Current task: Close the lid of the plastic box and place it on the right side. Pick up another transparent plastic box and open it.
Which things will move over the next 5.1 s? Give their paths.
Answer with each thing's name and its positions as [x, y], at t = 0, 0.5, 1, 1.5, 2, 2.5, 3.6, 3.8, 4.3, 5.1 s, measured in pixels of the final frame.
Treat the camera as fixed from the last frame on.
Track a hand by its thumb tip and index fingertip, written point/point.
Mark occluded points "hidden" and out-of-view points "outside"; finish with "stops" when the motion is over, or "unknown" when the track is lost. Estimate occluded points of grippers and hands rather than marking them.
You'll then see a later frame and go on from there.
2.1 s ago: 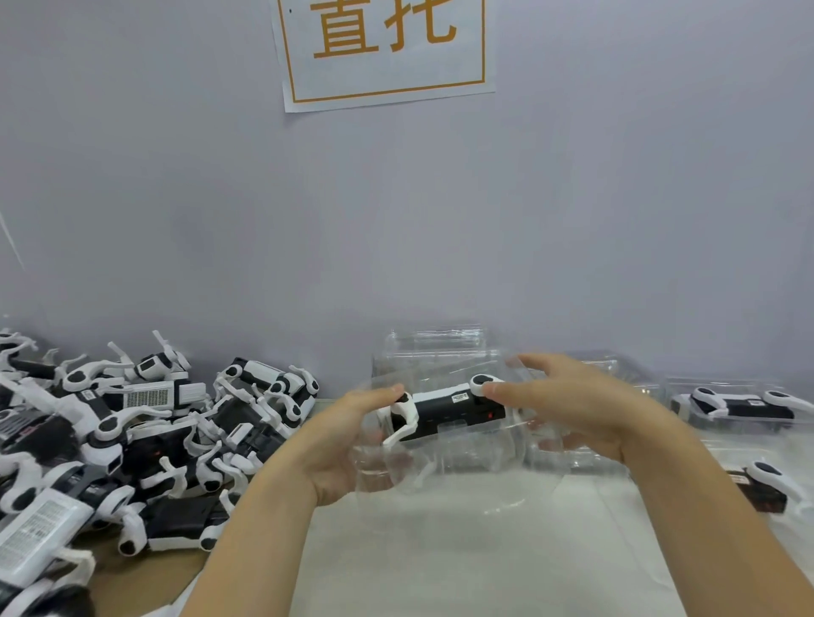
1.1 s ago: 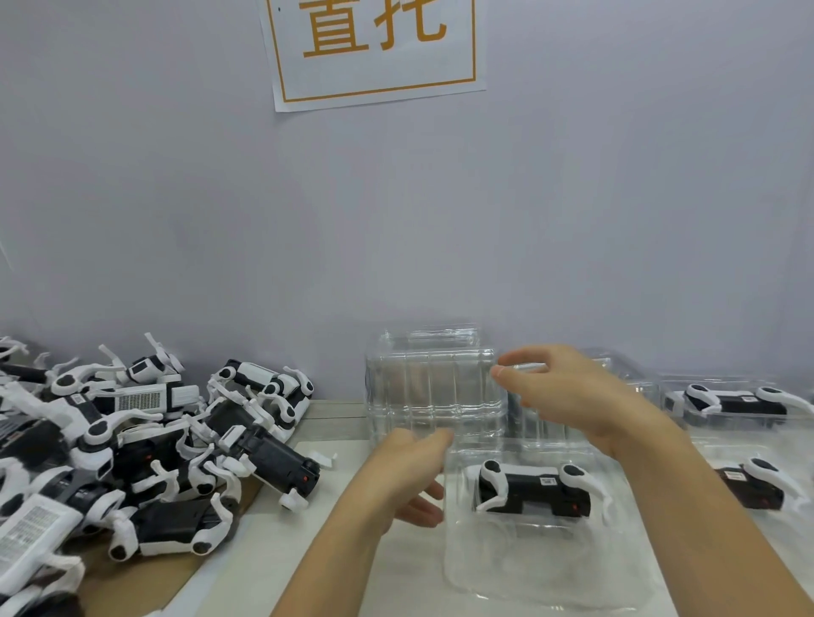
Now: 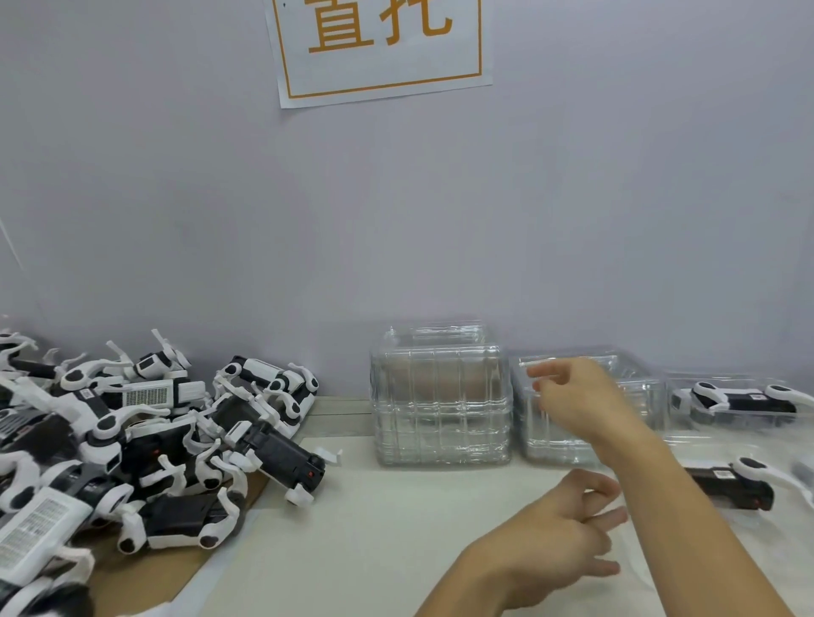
clear plastic box: hidden hidden hidden hidden hidden hidden [438, 365] [440, 365] [438, 360] [561, 250]
left hand: [587, 535]/[616, 490] [526, 490]/[560, 476] [474, 466]/[504, 455] [383, 438]/[394, 416] [427, 424]/[390, 388] [409, 424]/[371, 399] [410, 437]/[376, 399] [412, 436]/[375, 398] [417, 429]/[379, 400] [411, 428]/[384, 423]
right hand: [545, 385]/[522, 372] [532, 404]/[536, 374] [546, 398]/[535, 383] [455, 387]/[464, 335] [454, 377]/[449, 370] [464, 371]/[453, 368] [437, 389]/[422, 391] [444, 388]/[423, 389] [441, 384]/[427, 386] [614, 238]/[590, 247]

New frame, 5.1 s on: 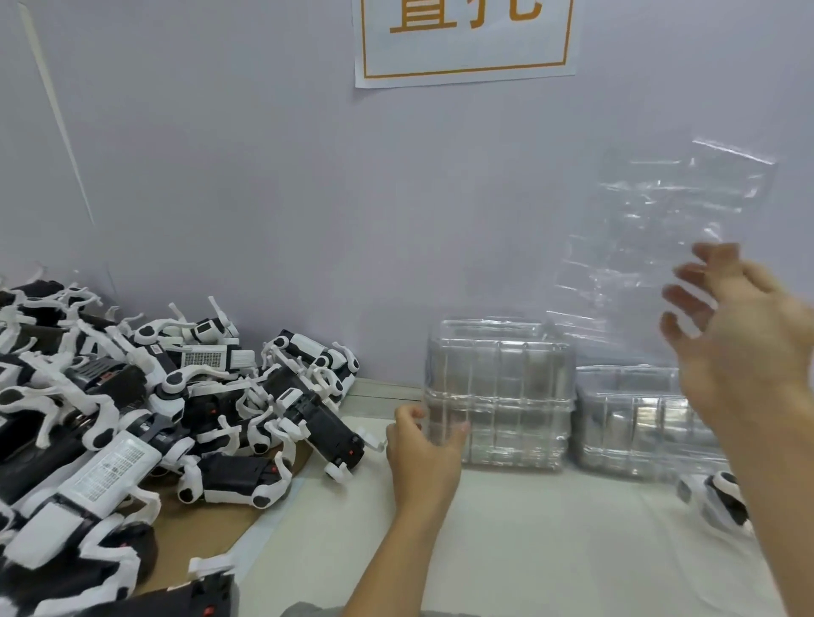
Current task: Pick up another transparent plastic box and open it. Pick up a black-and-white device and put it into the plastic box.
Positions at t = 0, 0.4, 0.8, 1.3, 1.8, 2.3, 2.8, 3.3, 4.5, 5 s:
clear plastic box: [661, 248] [603, 265] [567, 312] [603, 372] [525, 457] [483, 507] stops
black-and-white device: [324, 430] [324, 430] [324, 430] [324, 430] [324, 430] [324, 430] [345, 433] [353, 412] [549, 387] [475, 417]
left hand: [461, 417]/[433, 409] [517, 479]/[512, 448] [509, 478]/[514, 448] [403, 338]/[422, 340] [446, 415]/[459, 395] [428, 401]/[431, 393] [348, 376]/[329, 354] [329, 359]/[341, 353] [414, 437]/[436, 422] [417, 437]/[442, 432]
right hand: [718, 241]/[689, 248] [673, 279]/[632, 281] [634, 288]/[602, 296] [612, 327]/[587, 340] [507, 472]/[498, 448] [510, 449]/[500, 434] [506, 444]/[499, 433] [492, 436]/[482, 428] [522, 402]/[525, 385] [449, 445]/[448, 421]

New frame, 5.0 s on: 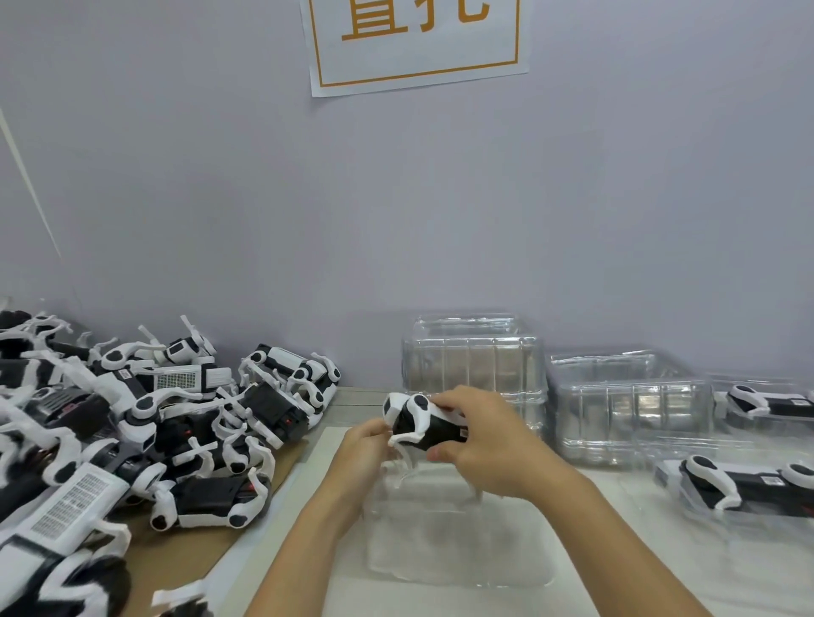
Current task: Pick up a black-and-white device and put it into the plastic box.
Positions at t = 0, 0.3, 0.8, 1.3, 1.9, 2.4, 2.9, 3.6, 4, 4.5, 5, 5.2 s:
black-and-white device: [435, 424] [436, 452] [443, 451] [441, 449] [443, 454] [443, 457] [444, 460] [445, 478] [444, 478] [438, 481] [453, 479] [452, 479]
left hand: [396, 444]/[420, 438] [393, 434]/[418, 436] [406, 427]/[417, 431] [401, 424]/[416, 425] [404, 430]/[416, 429] [405, 437]/[413, 428] [401, 448]/[410, 430] [387, 461]/[406, 440] [389, 467]/[406, 441] stops
right hand: [424, 451]/[422, 426] [437, 474]/[426, 445] [431, 480]/[425, 442] [435, 467]/[431, 457] [434, 472]/[424, 453] [435, 476]/[428, 453] [435, 476]/[431, 457] [438, 486]/[433, 474] [431, 469]/[427, 441] [408, 481]/[397, 456] [471, 446]/[470, 432] [480, 472]/[487, 453]

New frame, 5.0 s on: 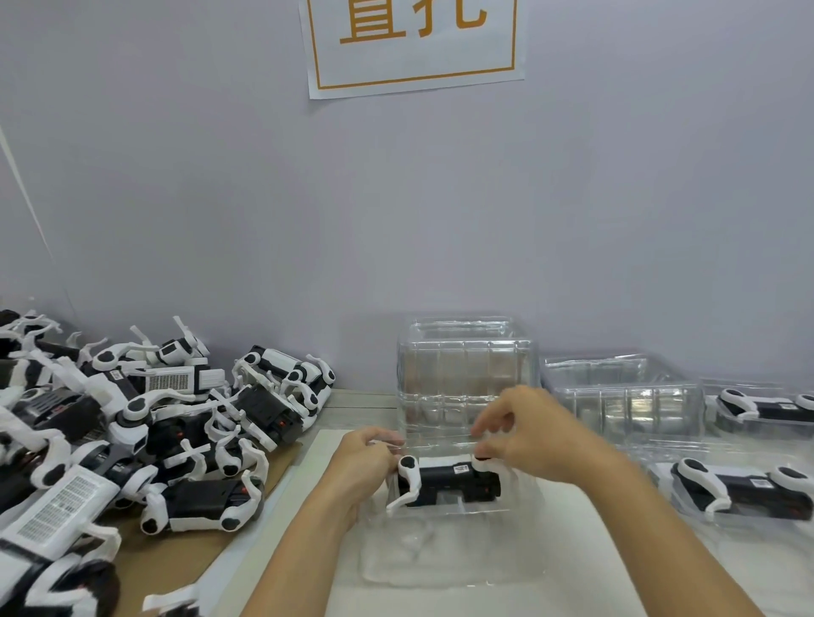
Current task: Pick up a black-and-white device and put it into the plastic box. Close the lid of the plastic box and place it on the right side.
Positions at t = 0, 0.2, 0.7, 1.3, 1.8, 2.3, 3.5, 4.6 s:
clear plastic box: [450, 515] [450, 515] [450, 513] [451, 515] [452, 515] [449, 513] [450, 512] [432, 344]
black-and-white device: [448, 482] [447, 482] [446, 478] [434, 482] [432, 483] [445, 480] [457, 481] [442, 327]
left hand: [389, 468]/[405, 447] [390, 467]/[403, 447] [386, 463]/[402, 443] [386, 436]/[406, 445] [394, 441]/[408, 445] [415, 439]/[404, 438] [492, 541]/[460, 470] [477, 409]/[438, 334]
right hand: [466, 449]/[465, 435] [475, 475]/[481, 456] [472, 474]/[486, 457] [391, 463]/[393, 437] [396, 458]/[388, 456] [474, 413]/[496, 422] [465, 445]/[493, 445] [485, 318]/[503, 289]

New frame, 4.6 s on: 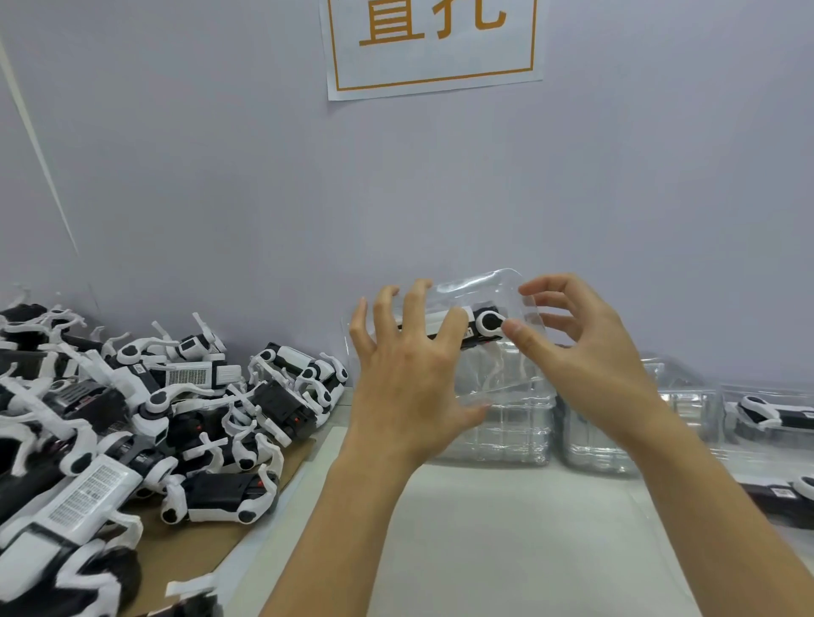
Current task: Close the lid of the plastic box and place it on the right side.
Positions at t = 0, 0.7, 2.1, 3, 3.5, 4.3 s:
clear plastic box: [448, 343] [431, 333] [385, 344] [399, 339] [394, 341] [438, 369]
black-and-white device: [458, 327] [420, 331] [401, 325] [418, 329] [404, 326] [452, 359]
left hand: [491, 410]/[453, 334] [473, 356]/[416, 332] [351, 311]/[410, 330] [362, 311]/[417, 320] [348, 312]/[428, 330] [400, 331]/[448, 351]
right hand: [502, 318]/[520, 290] [567, 282]/[544, 271] [438, 368]/[421, 346] [445, 386]/[442, 355] [434, 367]/[420, 339] [461, 320]/[458, 296]

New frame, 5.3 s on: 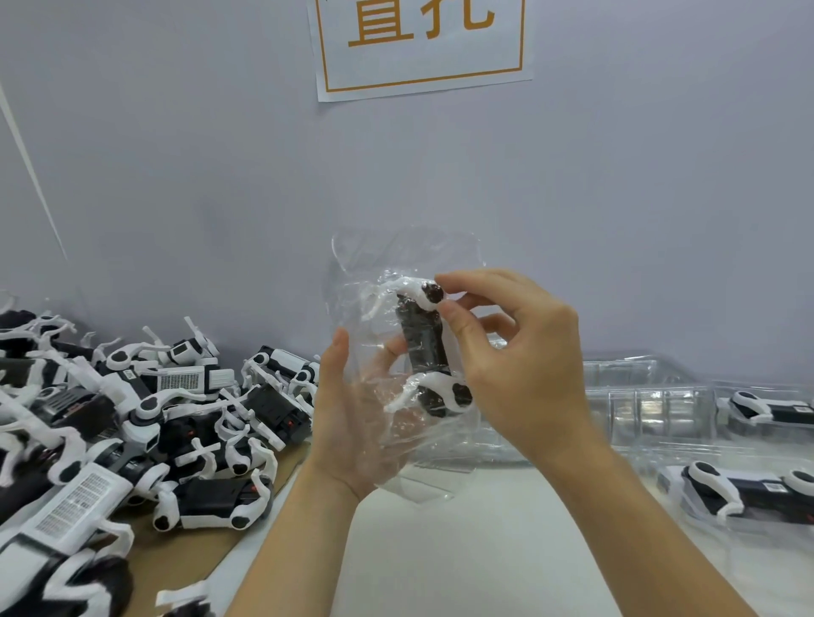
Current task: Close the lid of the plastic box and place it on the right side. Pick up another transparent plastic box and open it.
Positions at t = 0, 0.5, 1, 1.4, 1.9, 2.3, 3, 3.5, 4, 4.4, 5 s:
clear plastic box: [407, 359] [412, 368] [427, 373] [477, 417] [496, 513] [510, 515] [584, 518] [684, 522] [765, 519] stops
black-and-white device: [425, 346] [430, 353] [447, 360] [466, 414] [495, 488] [503, 482] [591, 489] [710, 495] [785, 492] stops
left hand: [356, 319]/[424, 325] [361, 333]/[420, 340] [398, 340]/[430, 350] [488, 446]/[454, 408] [533, 483]/[498, 410] [402, 416]/[398, 450] [406, 432]/[419, 439] [408, 432]/[418, 440] [408, 432]/[418, 442] [411, 430]/[423, 440] [429, 418]/[428, 443]
right hand: [445, 302]/[433, 282] [437, 302]/[424, 285] [467, 320]/[458, 306] [559, 306]/[534, 297] [490, 445]/[471, 409] [527, 437]/[525, 433] [429, 460]/[419, 430] [515, 435]/[526, 440] [586, 426]/[597, 438] [496, 395]/[497, 330] [494, 371]/[489, 362]

